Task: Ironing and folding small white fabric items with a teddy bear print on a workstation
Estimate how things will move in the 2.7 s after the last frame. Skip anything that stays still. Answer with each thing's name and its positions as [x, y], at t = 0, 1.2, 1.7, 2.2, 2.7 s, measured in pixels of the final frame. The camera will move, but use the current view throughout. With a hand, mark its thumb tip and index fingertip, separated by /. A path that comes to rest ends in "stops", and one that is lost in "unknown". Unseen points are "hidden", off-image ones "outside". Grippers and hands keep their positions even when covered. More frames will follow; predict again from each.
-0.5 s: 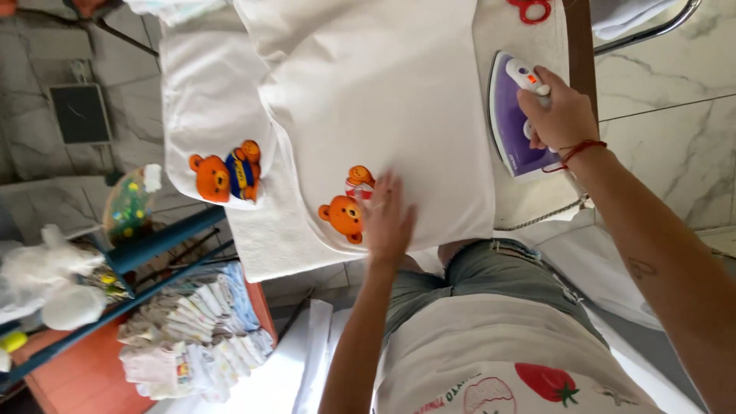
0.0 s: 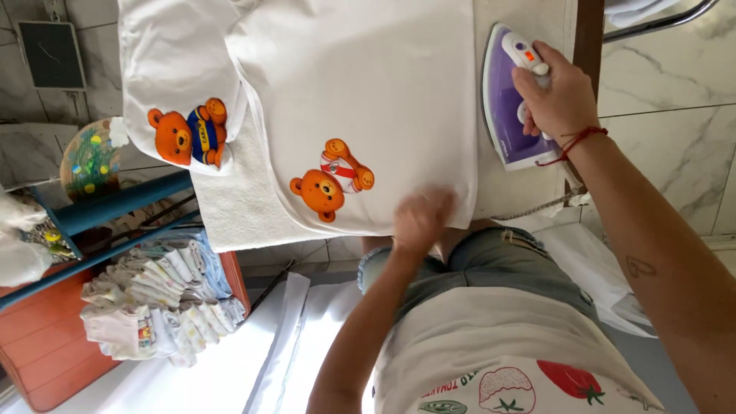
purple and white iron: [515, 98] [487, 120] [451, 213] [367, 207] [430, 205]
white cloth with teddy bear in red-and-white shirt: [362, 109] [357, 119] [367, 119] [362, 117] [359, 125]
left hand: [453, 204]/[447, 198] [463, 252]/[473, 246] [334, 232]/[328, 237] [296, 226]/[290, 223] [278, 220]/[278, 216]
right hand: [520, 74]/[521, 50] [471, 110]/[476, 73] [441, 244]/[412, 219] [354, 235]/[326, 208] [428, 234]/[395, 210]

